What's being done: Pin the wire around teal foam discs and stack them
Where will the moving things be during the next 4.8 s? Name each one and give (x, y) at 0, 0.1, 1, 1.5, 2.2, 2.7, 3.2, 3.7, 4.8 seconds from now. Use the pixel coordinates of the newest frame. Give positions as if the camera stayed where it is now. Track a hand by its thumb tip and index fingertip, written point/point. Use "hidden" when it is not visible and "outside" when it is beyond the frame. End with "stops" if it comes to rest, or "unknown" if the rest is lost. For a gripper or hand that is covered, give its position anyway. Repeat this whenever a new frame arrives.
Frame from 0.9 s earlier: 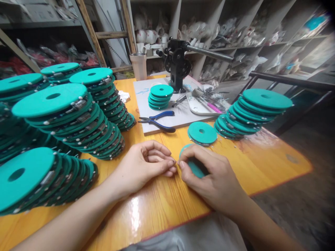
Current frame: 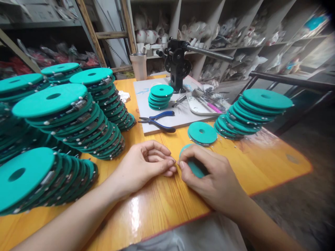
left hand: (179, 161)/(169, 156) (179, 161)/(169, 156) (181, 163)/(165, 150) (180, 164)/(170, 151) (183, 167)/(183, 165) (182, 165)/(183, 165) stops
right hand: (184, 162)/(184, 167) (184, 162)/(185, 167) (174, 167)/(171, 159) (182, 162)/(178, 164) (189, 161)/(188, 167) stops

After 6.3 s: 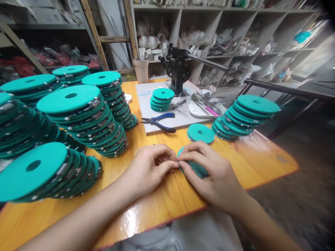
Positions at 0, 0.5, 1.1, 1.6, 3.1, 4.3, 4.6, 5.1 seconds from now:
teal foam disc wound with wire: (193, 164) (193, 164) (197, 161) (200, 164) (204, 174) (203, 177) (202, 175) (200, 174)
left hand: (179, 162)/(176, 166) (179, 168)/(182, 166) (185, 184)/(190, 184) (194, 169)/(198, 172) (201, 171)/(211, 177) (199, 174)/(207, 177) (198, 172)/(205, 173) (199, 171)/(205, 171)
right hand: (187, 161)/(181, 162) (192, 167)/(186, 166) (201, 175)/(207, 146) (193, 180)/(197, 142) (218, 172)/(203, 166) (233, 173)/(239, 188) (227, 175)/(246, 188) (221, 170)/(244, 180)

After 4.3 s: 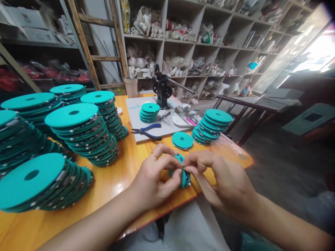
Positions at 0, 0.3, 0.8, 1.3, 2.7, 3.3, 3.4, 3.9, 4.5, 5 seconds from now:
teal foam disc wound with wire: (181, 172) (180, 170) (179, 170) (178, 170) (177, 170) (176, 168) (176, 168) (178, 166) outside (22, 172)
teal foam disc wound with wire: (182, 140) (182, 140) (182, 140) (182, 140) (182, 140) (182, 140) (182, 140) (182, 140) (181, 141) (182, 154)
left hand: (178, 171)/(183, 171) (178, 169)/(182, 168) (178, 169)/(182, 167) (178, 168)/(181, 167) (177, 172)/(179, 172) (177, 170)/(179, 169) (178, 169)/(179, 169) (183, 182)/(182, 147) outside (20, 194)/(39, 158)
right hand: (198, 165)/(200, 174) (195, 167)/(204, 173) (191, 164)/(204, 169) (192, 165)/(204, 173) (185, 178)/(182, 160) (185, 181)/(177, 166) (186, 182)/(177, 166) (208, 159)/(198, 138) (181, 151)/(178, 139) (181, 163)/(178, 149)

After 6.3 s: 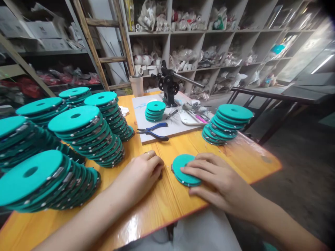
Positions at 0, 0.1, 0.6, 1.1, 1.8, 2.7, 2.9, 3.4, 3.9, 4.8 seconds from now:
left hand: (160, 165)/(162, 168) (160, 165)/(162, 170) (160, 166)/(159, 168) (157, 177)/(159, 179) (172, 170)/(164, 167) (175, 170)/(164, 168) (173, 170)/(164, 170) (165, 166)/(164, 169) (166, 168)/(155, 168) (167, 165)/(153, 165)
right hand: (192, 188)/(185, 172) (193, 194)/(189, 177) (170, 172)/(165, 168) (170, 169)/(167, 173) (177, 171)/(178, 178) (177, 172)/(178, 179) (177, 172)/(179, 179) (175, 166)/(173, 171) (172, 169)/(168, 171) (171, 171)/(170, 164)

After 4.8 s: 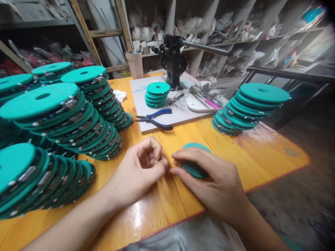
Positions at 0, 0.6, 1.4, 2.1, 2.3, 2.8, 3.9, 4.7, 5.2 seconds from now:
left hand: (171, 161)/(154, 161) (180, 169)/(181, 155) (181, 165)/(186, 165) (181, 164)/(187, 165) (181, 164)/(186, 168) (180, 164)/(185, 168) (175, 165)/(174, 170) (168, 169)/(168, 175) (168, 179)/(174, 182)
right hand: (176, 167)/(175, 160) (185, 162)/(181, 165) (190, 168)/(190, 173) (190, 169)/(189, 174) (190, 168)/(189, 174) (189, 168)/(188, 173) (187, 166)/(177, 164) (189, 173)/(184, 174) (187, 180)/(180, 181)

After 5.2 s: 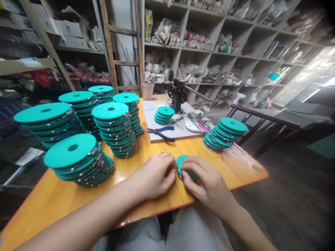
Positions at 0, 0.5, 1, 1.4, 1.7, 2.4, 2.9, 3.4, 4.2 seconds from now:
teal foam disc wound with wire: (187, 169) (187, 169) (184, 161) (181, 167) (183, 170) (187, 173) (184, 174) (186, 173) (190, 178)
left hand: (173, 170)/(177, 173) (179, 178)/(182, 183) (177, 167)/(181, 169) (178, 166)/(183, 165) (180, 165)/(184, 164) (184, 169)/(190, 170) (184, 167)/(190, 168) (183, 170)/(191, 170) (185, 173)/(189, 172)
right hand: (186, 171)/(181, 172) (196, 181)/(198, 156) (189, 166)/(189, 148) (178, 179)/(180, 146) (180, 184)/(181, 149) (184, 191)/(187, 150) (192, 187)/(189, 158) (200, 166)/(193, 162) (201, 166)/(200, 163)

